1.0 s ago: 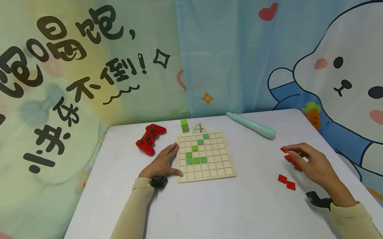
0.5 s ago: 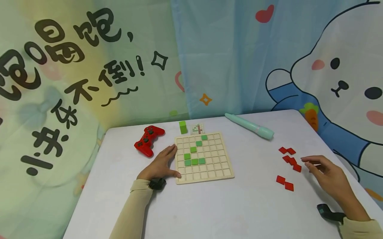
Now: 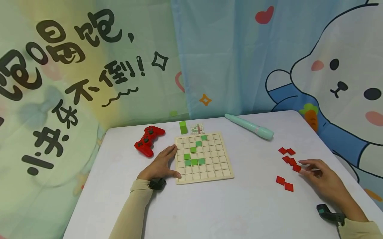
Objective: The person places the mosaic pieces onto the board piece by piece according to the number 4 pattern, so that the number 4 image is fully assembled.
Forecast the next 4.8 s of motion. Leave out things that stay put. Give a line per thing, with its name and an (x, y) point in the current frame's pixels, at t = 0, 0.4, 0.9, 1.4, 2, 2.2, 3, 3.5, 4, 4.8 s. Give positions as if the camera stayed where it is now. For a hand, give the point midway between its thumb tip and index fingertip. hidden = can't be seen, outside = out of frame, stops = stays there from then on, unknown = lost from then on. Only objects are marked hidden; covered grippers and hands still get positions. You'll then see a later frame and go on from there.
red square mosaic tile: (296, 168) (297, 169) (297, 167) (266, 149) (212, 142) (208, 142) stops
right hand: (300, 165) (298, 168) (299, 166) (269, 150) (216, 142) (211, 142) (207, 143) (209, 143) (226, 137) (277, 168)

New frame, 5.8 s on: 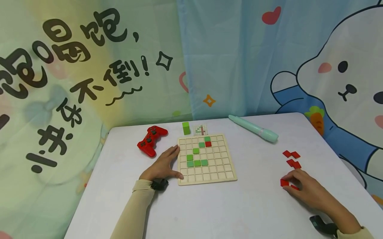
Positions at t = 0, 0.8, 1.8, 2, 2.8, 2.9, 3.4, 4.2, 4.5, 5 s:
red square mosaic tile: (285, 183) (271, 168) (250, 160) (240, 154) (212, 147) (212, 147) (209, 149) stops
right hand: (284, 183) (272, 169) (253, 162) (243, 155) (215, 148) (214, 148) (211, 149) (276, 153) (297, 171) (294, 188)

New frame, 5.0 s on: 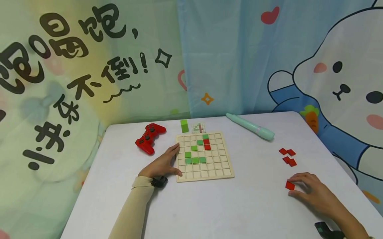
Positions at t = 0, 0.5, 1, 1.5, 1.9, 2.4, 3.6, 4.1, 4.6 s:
red square mosaic tile: (290, 186) (289, 182) (273, 172) (242, 155) (218, 151) (213, 152) (208, 153) stops
right hand: (290, 185) (290, 181) (274, 171) (244, 155) (222, 151) (215, 151) (238, 141) (294, 154) (293, 163)

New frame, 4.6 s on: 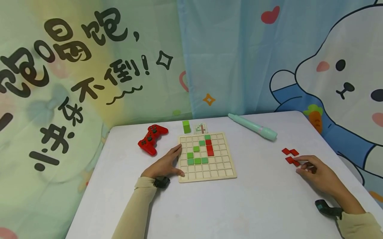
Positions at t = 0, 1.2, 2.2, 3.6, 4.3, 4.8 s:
red square mosaic tile: (296, 163) (288, 158) (218, 158) (211, 160) stops
right hand: (296, 163) (288, 159) (220, 158) (262, 144) (297, 157) (293, 160)

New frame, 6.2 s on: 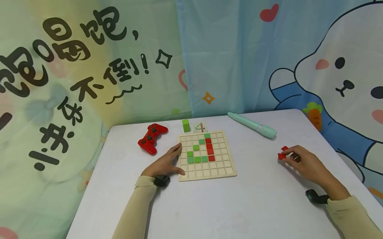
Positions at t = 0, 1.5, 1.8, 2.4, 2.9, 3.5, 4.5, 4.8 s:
red square mosaic tile: (282, 156) (212, 164) stops
red square mosaic tile: (294, 150) (294, 150) (294, 150) (294, 150) (294, 150) (294, 150) (287, 146) (263, 151)
right hand: (285, 157) (216, 165) (216, 166) (242, 148) (302, 142) (298, 150) (288, 148) (266, 152)

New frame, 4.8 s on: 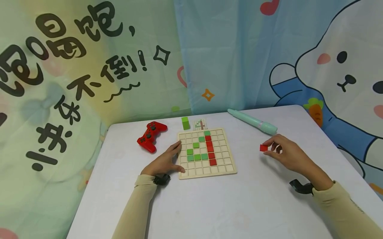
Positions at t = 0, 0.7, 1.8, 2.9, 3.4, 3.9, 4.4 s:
red square mosaic tile: (263, 148) (221, 169) (214, 169) stops
right hand: (266, 150) (225, 168) (218, 170) (285, 135) (288, 143) (289, 146) (289, 146)

